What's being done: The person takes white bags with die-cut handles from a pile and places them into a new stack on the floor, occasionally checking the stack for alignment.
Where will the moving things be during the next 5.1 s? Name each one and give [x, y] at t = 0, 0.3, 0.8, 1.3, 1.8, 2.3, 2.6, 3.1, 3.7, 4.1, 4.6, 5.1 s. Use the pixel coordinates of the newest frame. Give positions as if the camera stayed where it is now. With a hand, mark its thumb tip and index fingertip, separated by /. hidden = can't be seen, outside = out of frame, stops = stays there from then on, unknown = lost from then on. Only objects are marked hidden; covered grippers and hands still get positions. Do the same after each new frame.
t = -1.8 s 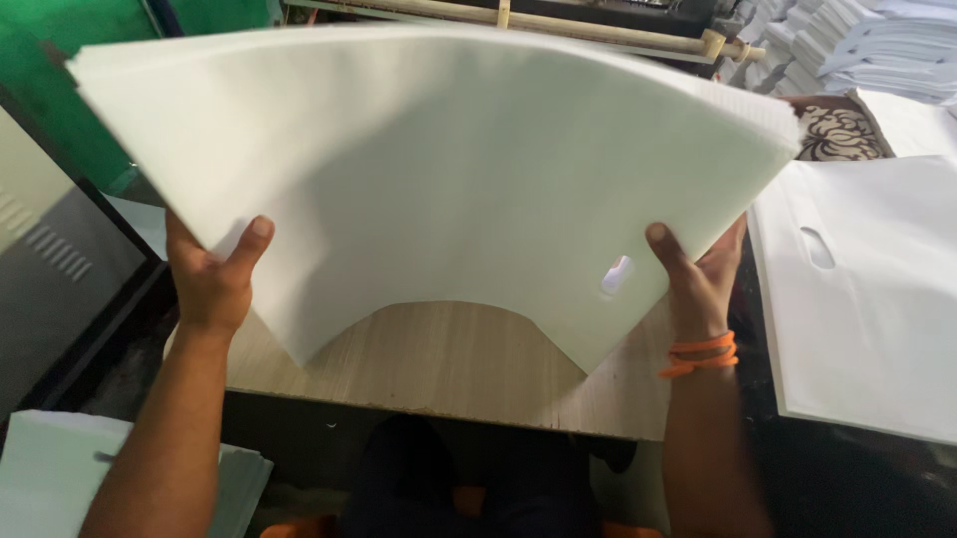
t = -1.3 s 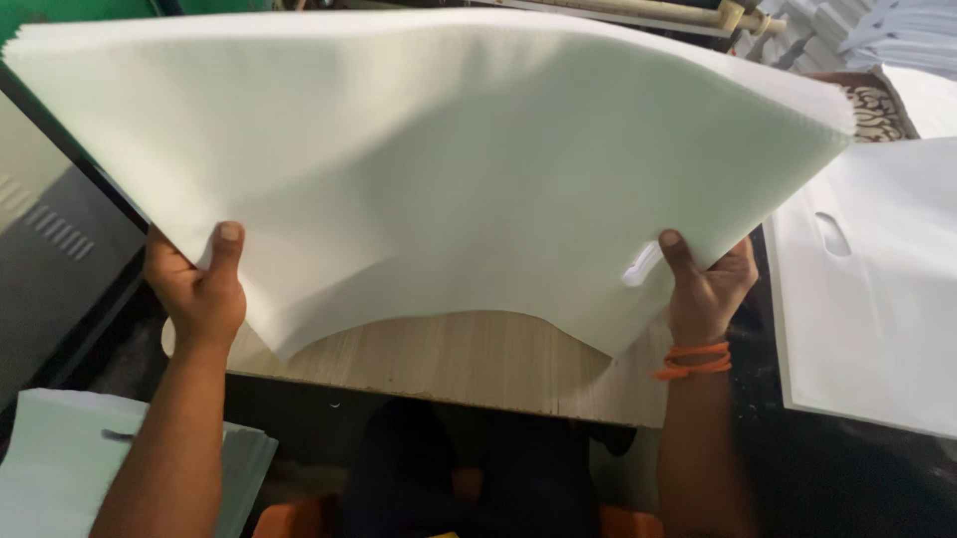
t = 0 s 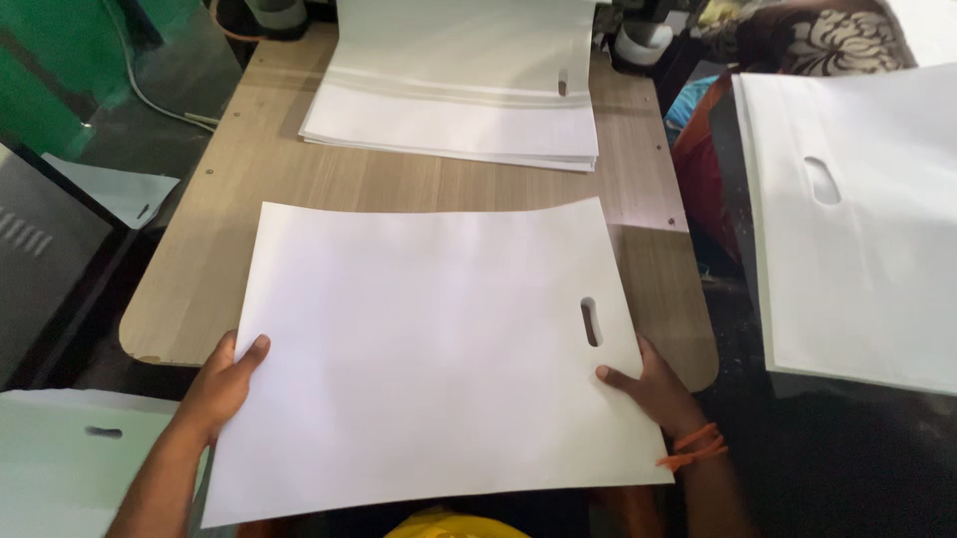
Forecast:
stack of white die-cut handle bags: [434, 351] [437, 348] [419, 352] [405, 354] [333, 323] [262, 348] [224, 348] [151, 437] outside outside outside outside
left hand: [265, 339]/[263, 332] [265, 336]/[265, 330] [249, 369]/[186, 329] [49, 466]/[127, 413] [408, 476]/[403, 455] outside/[197, 498] outside/[206, 489] [137, 532]/[89, 493] outside outside outside outside
right hand: [598, 372]/[615, 339] [601, 370]/[610, 339] [600, 419]/[612, 381] [581, 437]/[599, 397] [457, 443]/[457, 421] [480, 397]/[470, 385] [445, 412]/[431, 410] [410, 408]/[386, 407] [75, 452]/[86, 436] [187, 481]/[197, 474] [234, 465]/[240, 459] [269, 463]/[267, 448]

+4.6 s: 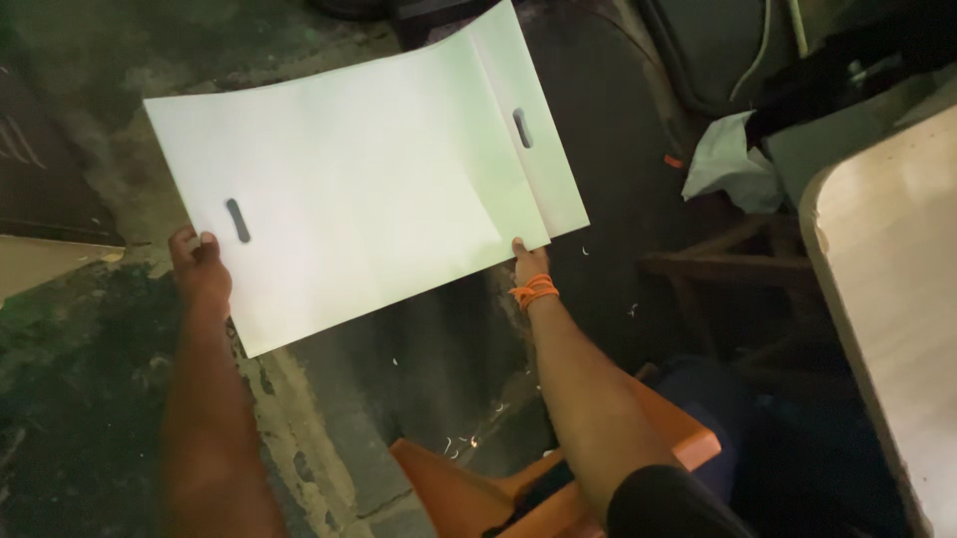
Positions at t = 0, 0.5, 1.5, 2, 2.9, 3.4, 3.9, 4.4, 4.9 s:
stack of white die-cut handle bags: [351, 187] [381, 181] [363, 189] [368, 185] [661, 313] stops
left hand: [210, 238]/[197, 237] [218, 247]/[214, 233] [242, 280]/[244, 291] [253, 291]/[230, 278] [672, 242]/[689, 196] outside outside [668, 309]/[647, 268] outside
right hand: [515, 239]/[516, 236] [562, 294]/[565, 278] [737, 512]/[743, 495] [726, 504]/[731, 485] outside outside outside outside outside

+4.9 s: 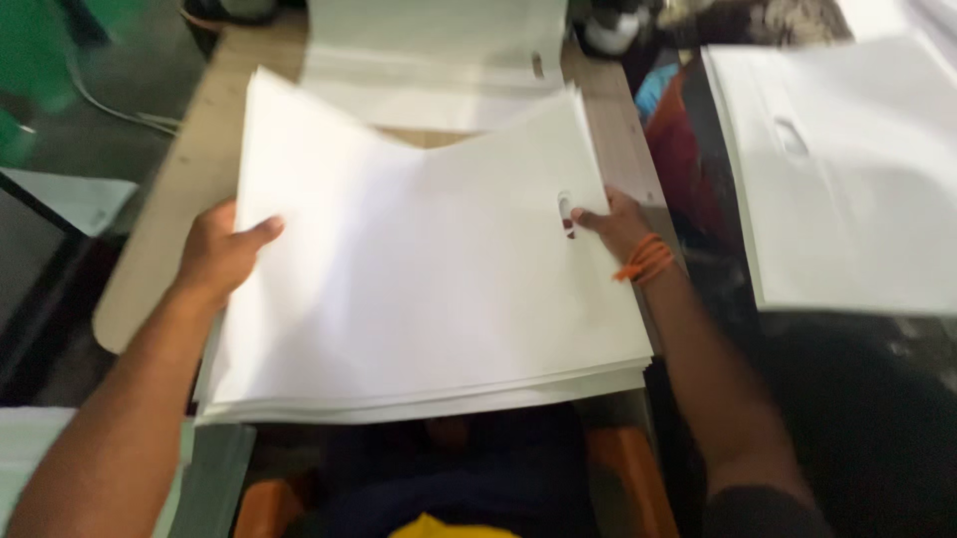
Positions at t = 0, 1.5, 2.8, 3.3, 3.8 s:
stack of white die-cut handle bags: [426, 269] [415, 77] [414, 118] [414, 135] [427, 361]
left hand: [278, 231]/[276, 212] [182, 102]/[157, 76] [194, 176]/[168, 156] [229, 256]/[197, 226] [265, 353]/[246, 327]
right hand: [573, 216]/[572, 202] [652, 106]/[682, 64] [640, 161]/[658, 137] [579, 256]/[601, 230] [584, 352]/[592, 331]

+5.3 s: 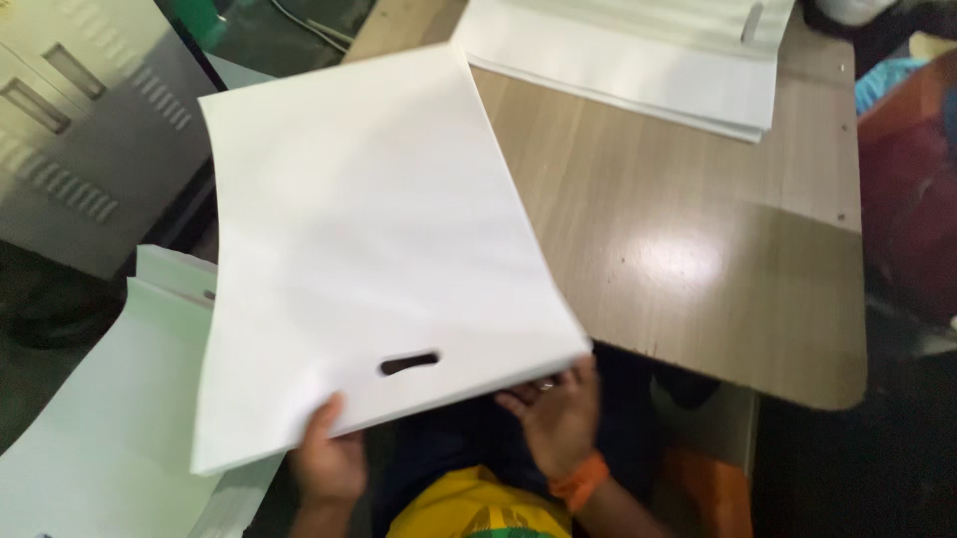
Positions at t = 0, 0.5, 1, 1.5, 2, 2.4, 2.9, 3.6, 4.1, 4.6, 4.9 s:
stack of white die-cut handle bags: [366, 254] [297, 234] outside [375, 290] [133, 455] [238, 427] [251, 420] [258, 362] [277, 360] [244, 372] [209, 424]
left hand: [336, 396]/[345, 376] [211, 365]/[205, 326] unknown
right hand: [575, 355]/[520, 348] [439, 367]/[415, 333] [268, 287]/[259, 299] [201, 357]/[202, 371] [292, 305]/[292, 309] [346, 328]/[354, 311] [357, 320]/[362, 307] [365, 301]/[374, 294] [406, 315]/[404, 297] [504, 345]/[502, 331] [492, 350]/[488, 332]

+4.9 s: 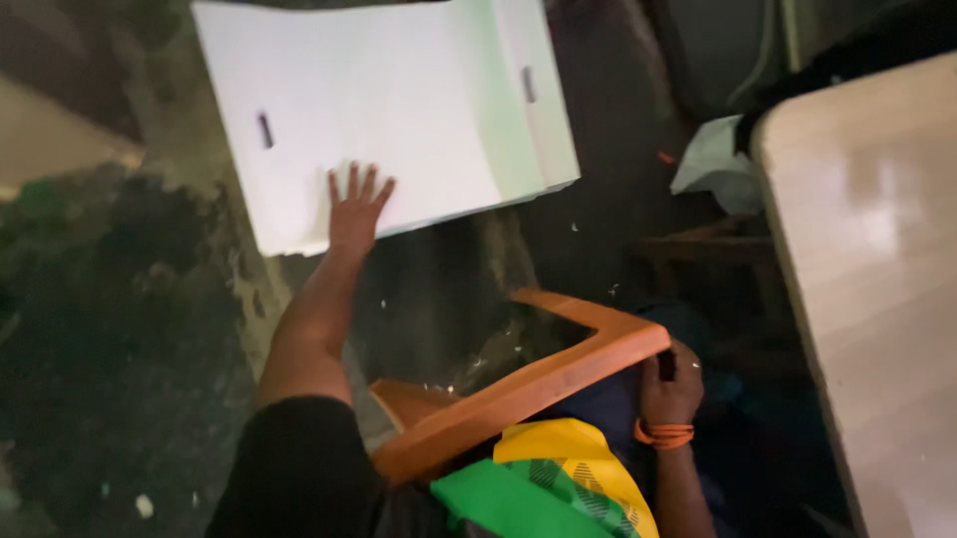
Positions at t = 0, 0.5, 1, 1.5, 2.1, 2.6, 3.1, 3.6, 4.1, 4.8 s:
stack of white die-cut handle bags: [371, 120] [778, 198] stops
stack of white die-cut handle bags: outside outside outside outside outside outside outside [947, 421] outside outside
left hand: [377, 239]/[397, 175] [385, 241]/[386, 173] [397, 226]/[388, 157] [727, 221]/[754, 178] outside outside outside [667, 227]/[667, 193] outside outside
right hand: [651, 352]/[666, 338] [667, 329]/[679, 319] [680, 314]/[690, 306] outside outside outside outside outside outside outside

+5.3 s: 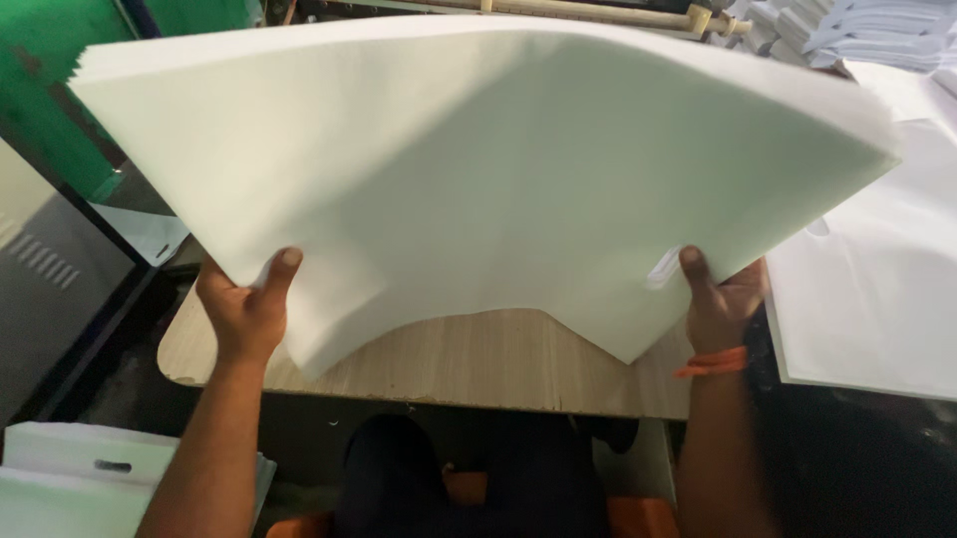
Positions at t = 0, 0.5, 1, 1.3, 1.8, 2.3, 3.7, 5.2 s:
stack of white die-cut handle bags: [486, 179] [494, 181] [451, 251] [470, 337] [453, 217] [445, 196] [468, 332] [433, 196]
left hand: [297, 256]/[277, 240] [315, 181]/[307, 166] [291, 220]/[286, 206] [303, 347]/[303, 327] [309, 243]/[241, 183] [272, 285]/[251, 258] [384, 367]/[394, 361] [273, 280]/[243, 255]
right hand: [686, 259]/[710, 233] [676, 189]/[688, 171] [687, 230]/[692, 212] [653, 332]/[632, 326] [623, 244]/[632, 224] [641, 261]/[693, 224] [456, 259]/[437, 213] [642, 233]/[690, 197]

